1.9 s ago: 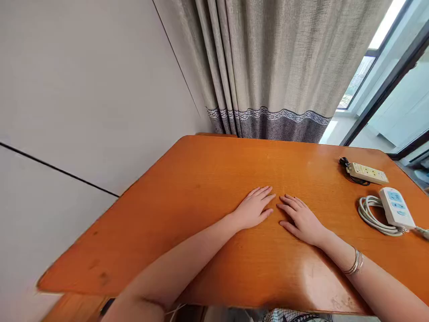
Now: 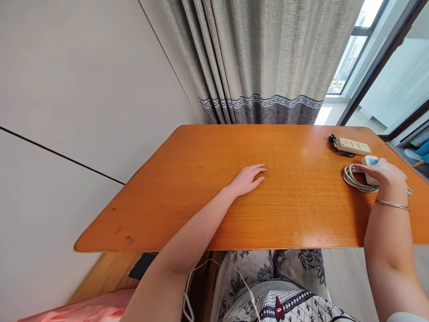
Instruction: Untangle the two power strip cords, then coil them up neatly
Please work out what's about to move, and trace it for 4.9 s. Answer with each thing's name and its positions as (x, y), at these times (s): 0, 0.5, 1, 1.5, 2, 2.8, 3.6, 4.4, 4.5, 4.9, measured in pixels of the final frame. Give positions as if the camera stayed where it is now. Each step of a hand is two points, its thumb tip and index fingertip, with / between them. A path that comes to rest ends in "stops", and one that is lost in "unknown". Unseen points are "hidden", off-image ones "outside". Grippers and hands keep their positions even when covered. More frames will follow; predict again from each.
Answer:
white power strip with white cord: (358, 167) (324, 161) (298, 162) (302, 162) (297, 165) stops
left hand: (263, 177)/(266, 171) (264, 177)/(267, 169) (268, 186)/(273, 182) (263, 176)/(265, 170) (263, 196)/(265, 184) (257, 167)/(256, 170) (235, 152)/(236, 159) (241, 153)/(240, 161) stops

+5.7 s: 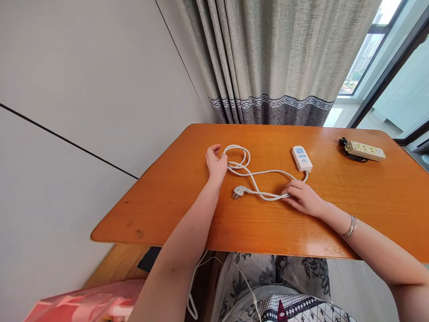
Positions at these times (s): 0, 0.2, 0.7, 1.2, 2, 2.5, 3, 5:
white power strip with white cord: (302, 158) (301, 159) (301, 160) (300, 159) (300, 159) (299, 159) (299, 159) (318, 165)
left hand: (225, 156)/(221, 146) (240, 159)/(241, 155) (262, 184)/(260, 176) (256, 176)/(257, 165) (269, 199)/(279, 186) (257, 182)/(263, 179) (275, 197)/(279, 182) (167, 155)/(151, 140)
right hand: (284, 198)/(281, 198) (284, 198)/(283, 197) (291, 188)/(290, 188) (287, 191)/(287, 186) (291, 190)/(290, 186) (296, 193)/(293, 191) (300, 185)/(297, 182) (314, 201)/(321, 203)

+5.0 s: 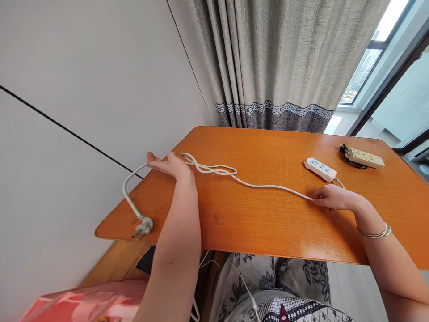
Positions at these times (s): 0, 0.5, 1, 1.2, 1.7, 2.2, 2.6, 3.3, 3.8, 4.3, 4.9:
white power strip with white cord: (320, 169) (320, 169) (320, 169) (320, 169) (318, 169) (318, 168) (410, 159) (420, 183) (411, 187) (412, 189) (414, 190)
right hand: (316, 204)/(323, 207) (301, 201)/(313, 204) (304, 210)/(300, 211) (310, 218)/(304, 220) (307, 219)/(304, 220) (318, 177)/(326, 163) (389, 164)/(407, 163) (401, 181)/(421, 185) (318, 169)/(316, 162) (313, 166)/(311, 168) (323, 160)/(322, 163)

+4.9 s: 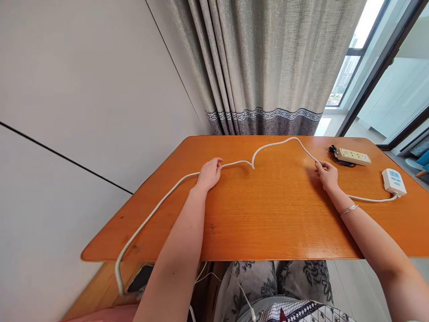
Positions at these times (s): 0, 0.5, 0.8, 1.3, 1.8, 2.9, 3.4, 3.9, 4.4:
white power strip with white cord: (393, 182) (393, 179) (394, 180) (395, 182) (400, 182) (399, 183) (373, 181) stops
beige power strip with black cord: (353, 157) (353, 157) (353, 157) (353, 157) (353, 157) (353, 157) (353, 157) (351, 155) (338, 151)
left hand: (219, 166)/(222, 162) (222, 144)/(227, 141) (202, 162)/(207, 160) unknown
right hand: (314, 161)/(314, 163) (308, 168)/(306, 168) (306, 173)/(302, 171) (304, 176)/(300, 174) (303, 177)/(299, 175) (299, 179)/(296, 180) (294, 182)/(290, 181) (344, 159)/(346, 150) (338, 158)/(338, 148)

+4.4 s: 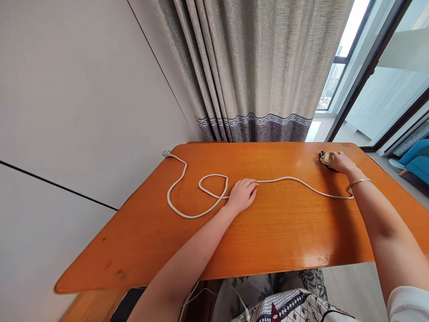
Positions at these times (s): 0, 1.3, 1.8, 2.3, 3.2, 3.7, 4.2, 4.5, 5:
white power strip with white cord: (350, 191) (350, 191) (350, 191) (350, 191) (363, 189) (375, 195) (323, 200) (314, 196) (315, 200)
beige power strip with black cord: (328, 158) (376, 190) (396, 209) (369, 200) (383, 203) (408, 219) (340, 230) (331, 224) (332, 231)
left hand: (255, 189)/(259, 186) (222, 143)/(222, 132) (186, 159)/(188, 160) (200, 183)/(196, 185) (249, 190)/(251, 188) (264, 154)/(256, 144) (266, 168)/(261, 165) (259, 171)/(254, 167) (243, 172)/(239, 174)
right hand: (329, 165)/(328, 154) (368, 193)/(363, 176) (387, 208)/(374, 200) unknown

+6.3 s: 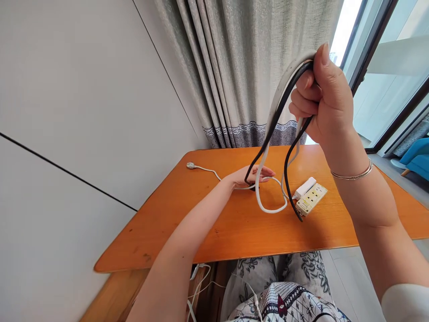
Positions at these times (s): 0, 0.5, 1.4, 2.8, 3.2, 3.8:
white power strip with white cord: (305, 187) (303, 184) (302, 182) (287, 184) (267, 185) (248, 165)
beige power strip with black cord: (311, 199) (311, 201) (310, 198) (293, 196) (285, 197) (262, 178)
left hand: (266, 182)/(271, 174) (268, 177)/(265, 169) (249, 172)/(247, 168) (283, 179)/(276, 183) (259, 155)/(259, 166) (226, 130)/(238, 140)
right hand: (322, 16)/(315, 90) outside/(322, 94) (351, 19)/(341, 54) unknown

